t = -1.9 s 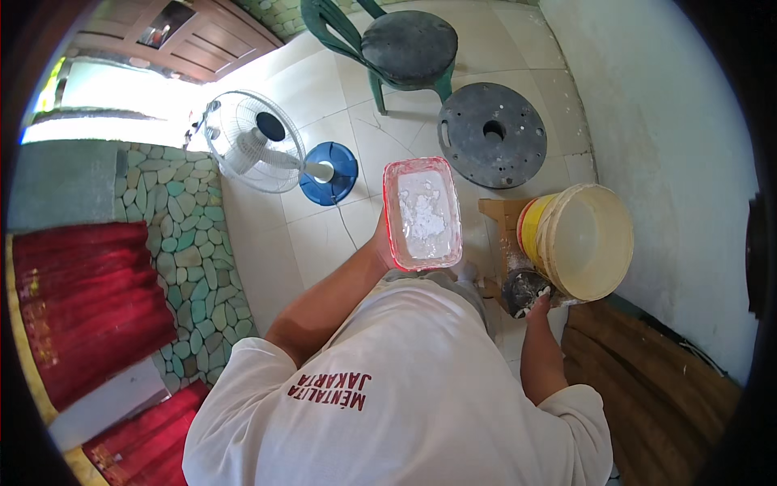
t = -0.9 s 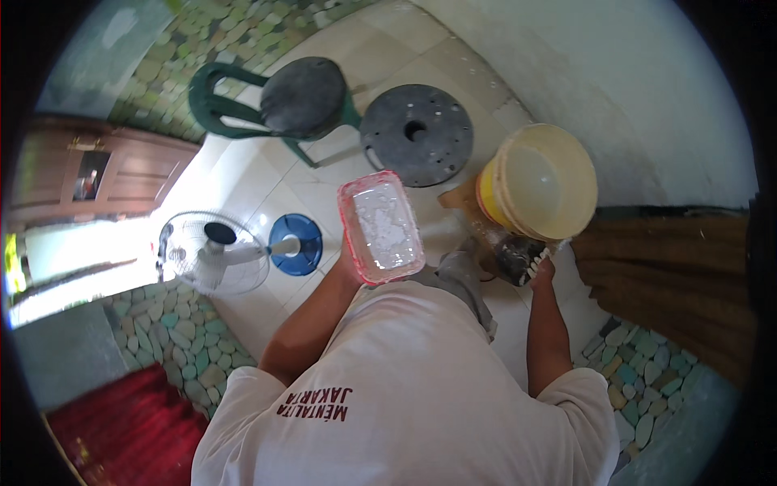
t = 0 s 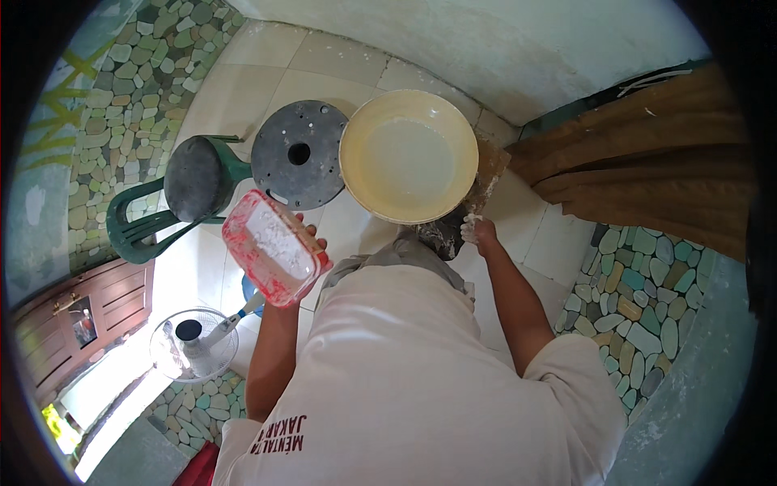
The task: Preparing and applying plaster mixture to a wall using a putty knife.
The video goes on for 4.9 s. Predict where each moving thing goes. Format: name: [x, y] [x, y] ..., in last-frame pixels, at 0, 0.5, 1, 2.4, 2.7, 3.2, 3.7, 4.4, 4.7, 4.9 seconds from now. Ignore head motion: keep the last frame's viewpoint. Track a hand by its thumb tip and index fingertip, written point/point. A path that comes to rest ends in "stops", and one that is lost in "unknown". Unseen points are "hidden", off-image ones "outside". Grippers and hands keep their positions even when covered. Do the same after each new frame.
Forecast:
red plastic plaster tub: [274, 248] [255, 260] [254, 265] [259, 264] [262, 265] [267, 263] [268, 263] [265, 256] stops
left hand: [260, 242]/[302, 217] [249, 253]/[284, 224] [245, 267]/[280, 232] [250, 265]/[287, 235] [250, 268]/[289, 235] [257, 265]/[296, 234] [259, 264]/[297, 234] [259, 248]/[299, 228] stops
right hand: [471, 212]/[466, 218] [432, 235]/[433, 233] [430, 224]/[432, 224] [431, 230]/[436, 233] [429, 230]/[434, 234] [434, 231]/[439, 234] [427, 234]/[428, 234] [463, 254]/[465, 260] [457, 260]/[459, 267] [454, 257]/[454, 264]

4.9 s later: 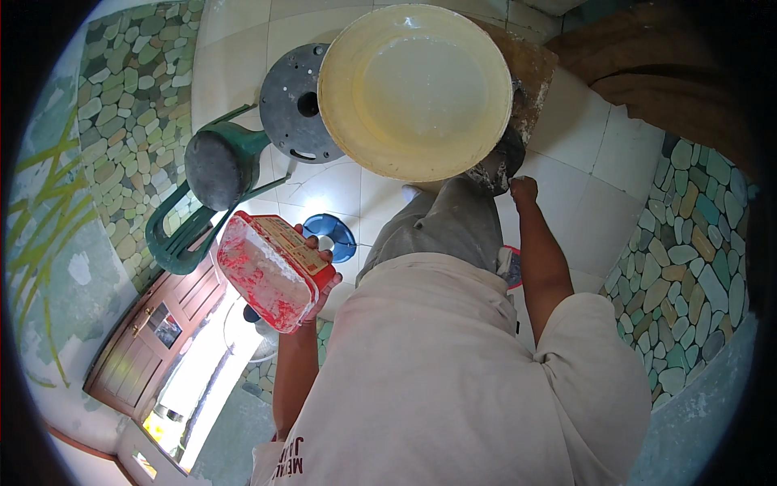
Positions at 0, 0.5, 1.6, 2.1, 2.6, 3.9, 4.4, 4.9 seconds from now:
red plastic plaster tub: [272, 271] [277, 262] [282, 260] [284, 262] [286, 259] [281, 270] [278, 268] [266, 251]
left hand: [259, 272]/[302, 226] [265, 263]/[307, 219] [265, 261]/[314, 217] [271, 264]/[316, 219] [272, 259]/[318, 218] [270, 271]/[310, 223] [268, 265]/[305, 220] [247, 248]/[285, 216]
right hand: [511, 178]/[513, 187] [511, 177]/[510, 180] [504, 181]/[520, 185] [498, 176]/[508, 175] [509, 176]/[508, 175] [469, 150]/[473, 145] [504, 141]/[487, 146] [548, 157]/[524, 151]

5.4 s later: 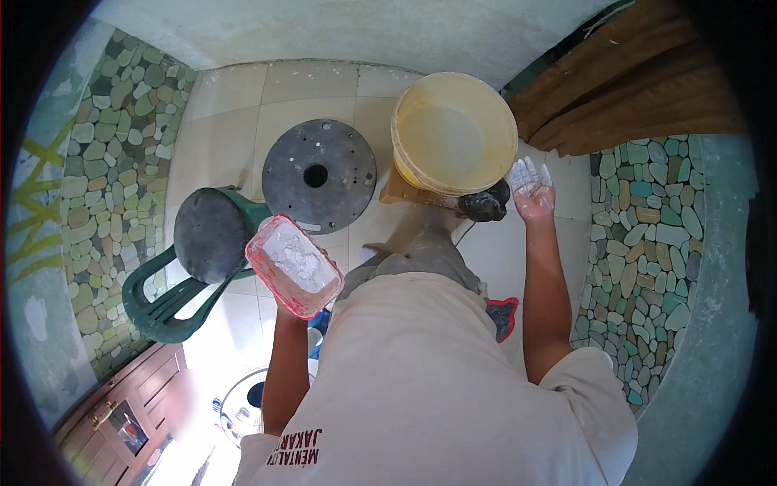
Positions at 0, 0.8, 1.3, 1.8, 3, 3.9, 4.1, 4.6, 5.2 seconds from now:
red plastic plaster tub: [294, 266] [252, 281] [254, 277] [256, 273] [255, 261] [262, 258] [261, 246] [249, 231] [254, 240]
left hand: [271, 262]/[307, 240] [240, 287]/[270, 241] unknown
right hand: [545, 166]/[527, 158] [419, 161]/[423, 163] [432, 184]/[434, 184] [432, 162]/[430, 168] [428, 199]/[431, 197] [436, 145]/[438, 150] [449, 160]/[453, 156] [458, 150]/[468, 145] [454, 144]/[464, 134]

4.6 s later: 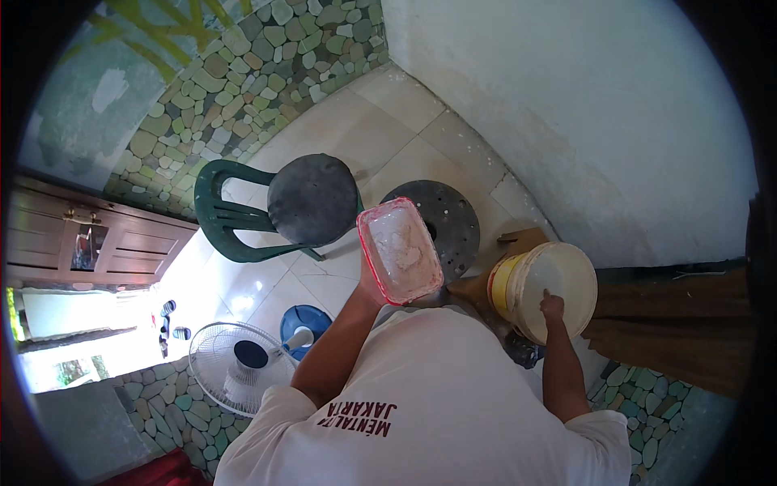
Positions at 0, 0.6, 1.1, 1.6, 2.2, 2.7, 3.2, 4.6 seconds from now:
red plastic plaster tub: [399, 252] [379, 252] [393, 251] [477, 289] [523, 313] [513, 317] [520, 317] [503, 318]
left hand: [377, 230]/[411, 224] [366, 237]/[395, 236] [384, 237]/[418, 241] [476, 276]/[503, 278] [523, 299]/[542, 299] [510, 303]/[533, 301] [516, 306]/[534, 301] [498, 317]/[504, 299]
right hand: [538, 298]/[546, 299] [545, 296]/[555, 292] [540, 303]/[543, 298] [536, 293]/[537, 294] [566, 289]/[544, 285] [551, 292]/[550, 282] [570, 298]/[566, 293] [534, 276]/[538, 271]

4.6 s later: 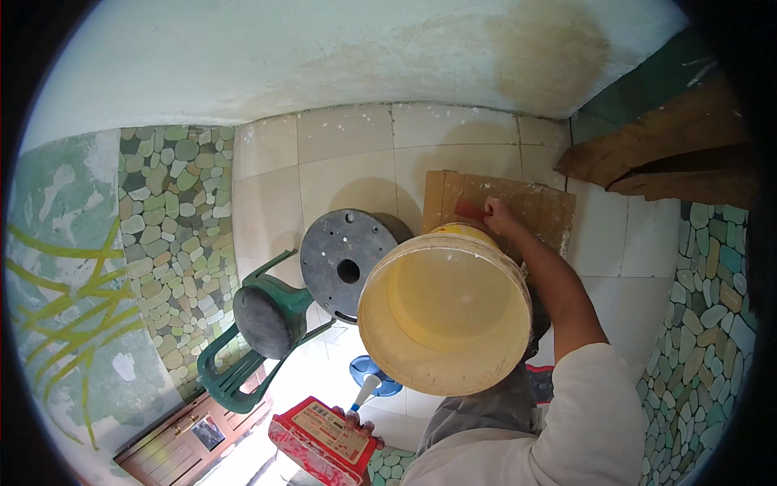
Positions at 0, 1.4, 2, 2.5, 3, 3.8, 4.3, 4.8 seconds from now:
red plastic plaster tub: [322, 445] [302, 461] [293, 467] [307, 479] outside outside stops
flat red putty scraper: [471, 210] [353, 288] [262, 461] outside outside outside stops
left hand: [313, 447]/[336, 410] [285, 458]/[279, 448] [289, 473]/[273, 458] outside/[294, 474] outside outside stops
right hand: [486, 218]/[489, 207] [355, 321]/[347, 315] [256, 478]/[250, 470] outside outside outside stops

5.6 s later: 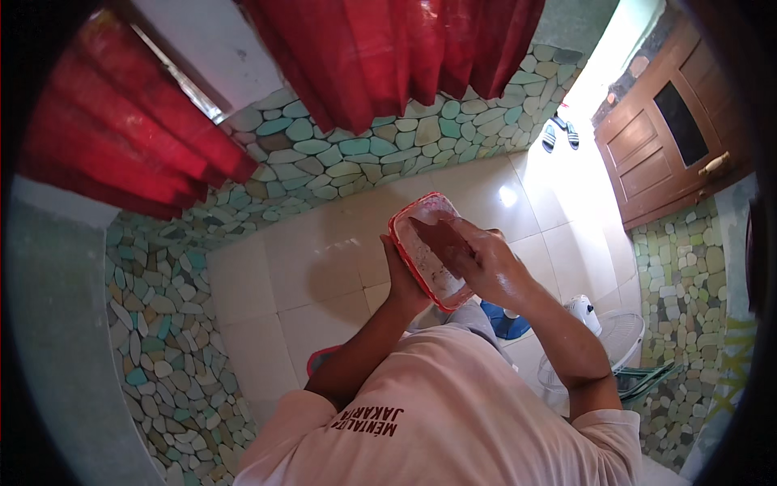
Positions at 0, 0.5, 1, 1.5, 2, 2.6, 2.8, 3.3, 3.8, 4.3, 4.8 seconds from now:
red plastic plaster tub: [432, 250] [489, 159] [546, 119] [577, 100] [628, 130] [683, 186] [690, 208] [707, 252] [728, 307] [728, 349] [714, 382]
flat red putty scraper: [441, 242] [520, 134] [561, 108] [591, 95] [640, 127] [695, 187] [704, 207] [716, 253] [723, 315] [722, 357] [715, 388]
left hand: [398, 230]/[435, 216] [455, 138]/[494, 134] [538, 102]/[555, 108] [554, 73]/[583, 94] [622, 108]/[636, 131] [685, 179]/[689, 191] [693, 198]/[696, 214] [712, 245]/[712, 262] [731, 304]/[725, 321] [730, 342]/[724, 361] [721, 376]/[711, 394]
right hand: [460, 253]/[442, 223] [532, 147]/[526, 134] [571, 119]/[565, 105] [600, 107]/[597, 98] [641, 131]/[643, 133] [694, 190]/[692, 192] [702, 208]/[702, 211] [714, 251]/[714, 258] [724, 313]/[721, 322] [725, 353]/[719, 364] [717, 383]/[712, 392]

